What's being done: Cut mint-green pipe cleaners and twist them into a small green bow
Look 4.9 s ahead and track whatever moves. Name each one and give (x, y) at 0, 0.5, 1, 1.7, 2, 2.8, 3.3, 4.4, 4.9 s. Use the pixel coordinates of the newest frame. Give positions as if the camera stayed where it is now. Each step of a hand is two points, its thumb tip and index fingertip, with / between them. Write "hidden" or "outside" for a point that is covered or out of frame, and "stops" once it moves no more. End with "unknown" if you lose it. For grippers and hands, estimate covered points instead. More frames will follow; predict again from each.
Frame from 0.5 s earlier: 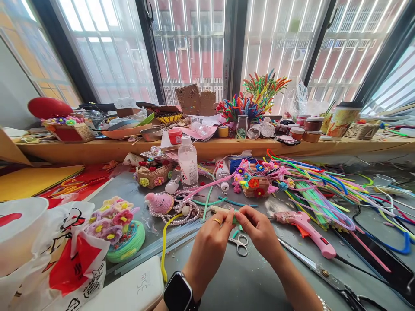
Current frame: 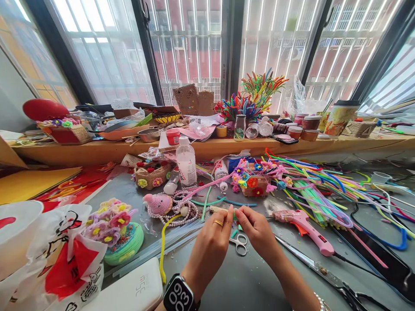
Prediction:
small mint-green pipe cleaner bow: (234, 214) (236, 214) (234, 217) (234, 214) (234, 216) (234, 219) (233, 222) stops
left hand: (228, 226)/(237, 206) (229, 227)/(238, 207) (230, 224)/(240, 212) (228, 224)/(235, 220) (231, 230)/(238, 224) (230, 219)/(232, 221) (232, 219)/(232, 224) stops

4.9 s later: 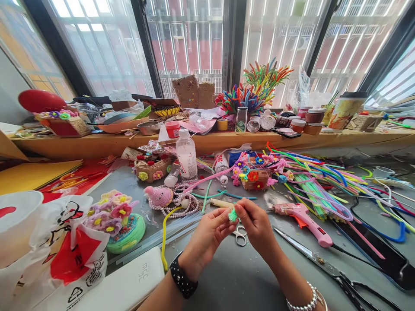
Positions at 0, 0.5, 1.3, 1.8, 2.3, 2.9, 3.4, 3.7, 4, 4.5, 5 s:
small mint-green pipe cleaner bow: (233, 215) (236, 209) (235, 210) (234, 211) (236, 210) (233, 209) stops
left hand: (234, 212)/(234, 213) (235, 220)/(238, 205) (232, 216)/(235, 215) (237, 213)/(238, 220) (234, 218)/(237, 211) (234, 212)/(234, 207) (227, 207)/(227, 205) (230, 207)/(228, 204) (229, 207)/(230, 206) (228, 209)/(234, 205) (228, 212)/(231, 210)
right hand: (236, 206)/(236, 218) (239, 203)/(238, 214) (238, 205)/(237, 215) (237, 208)/(236, 217) (239, 202)/(239, 215) (236, 203)/(234, 214) (231, 211)/(228, 207) (231, 210)/(233, 212) stops

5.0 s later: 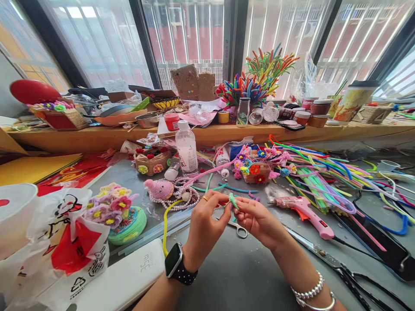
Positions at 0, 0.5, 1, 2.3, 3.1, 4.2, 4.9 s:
small mint-green pipe cleaner bow: (233, 200) (232, 199) (232, 198) (237, 205) (237, 209) (235, 213) (232, 211)
left hand: (229, 205)/(232, 203) (229, 198)/(229, 196) (231, 202)/(231, 196) (236, 205)/(236, 203) (235, 212)/(238, 211) (241, 219)/(236, 224) (239, 215)/(231, 215)
right hand: (235, 205)/(232, 203) (237, 202)/(233, 201) (239, 203)/(234, 199) (240, 198)/(242, 212) (237, 202)/(243, 216) (235, 210)/(244, 223) (233, 207)/(232, 212)

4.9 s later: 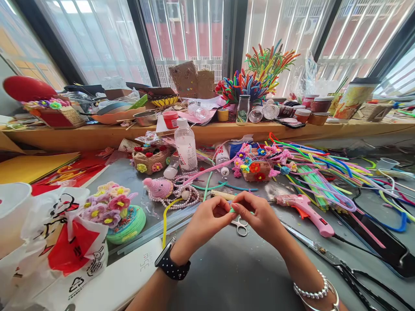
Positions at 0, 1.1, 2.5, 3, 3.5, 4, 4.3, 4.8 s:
small mint-green pipe cleaner bow: (232, 210) (235, 207) (236, 208) (234, 203) (235, 202) (233, 200) (233, 201) (231, 197)
left hand: (239, 213)/(231, 214) (236, 207)/(235, 213) (232, 207)/(238, 209) (237, 206)/(236, 207) (237, 205)/(239, 201) (234, 202)/(233, 197) (231, 197)/(232, 198) (230, 197)/(230, 196)
right hand: (233, 206)/(232, 210) (236, 202)/(236, 207) (236, 201)/(237, 206) (237, 199)/(236, 204) (239, 198)/(237, 203) (238, 198)/(236, 199) (237, 200)/(234, 202) (237, 202)/(231, 199)

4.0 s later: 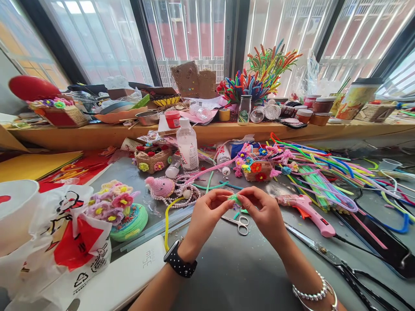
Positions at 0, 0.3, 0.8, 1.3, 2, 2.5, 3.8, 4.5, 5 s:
left hand: (236, 201)/(235, 196) (232, 196)/(234, 197) (232, 196)/(231, 195) (234, 200)/(237, 195) (235, 203)/(243, 198) (232, 198)/(235, 197) (239, 203)/(242, 208) (238, 203)/(234, 213) (231, 207)/(234, 212)
right hand: (239, 197)/(237, 198) (239, 199)/(236, 201) (238, 201)/(233, 198) (239, 202)/(235, 201) (243, 203)/(239, 203) (240, 201)/(235, 200) (241, 195)/(241, 207) (239, 199)/(238, 208) (235, 202)/(239, 215)

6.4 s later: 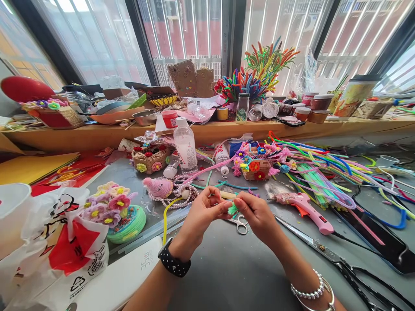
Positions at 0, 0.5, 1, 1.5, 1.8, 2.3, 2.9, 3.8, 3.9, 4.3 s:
small mint-green pipe cleaner bow: (233, 208) (235, 204) (235, 201) (234, 199) (233, 200) (230, 196) (226, 194) (229, 197) stops
left hand: (234, 202)/(221, 200) (233, 201)/(236, 200) (232, 198)/(234, 199) (232, 200)/(223, 187) (231, 200)/(221, 189) (230, 198)/(222, 190) (227, 194)/(229, 194) (232, 199)/(228, 189) (234, 201)/(230, 191) (231, 200)/(229, 195)
right hand: (235, 199)/(241, 215) (238, 195)/(243, 210) (238, 196)/(237, 206) (237, 203)/(230, 198) (236, 206)/(228, 196) (235, 204)/(228, 193) (241, 196)/(233, 191) (239, 200)/(232, 198) (239, 200)/(232, 199) (239, 198)/(233, 195)

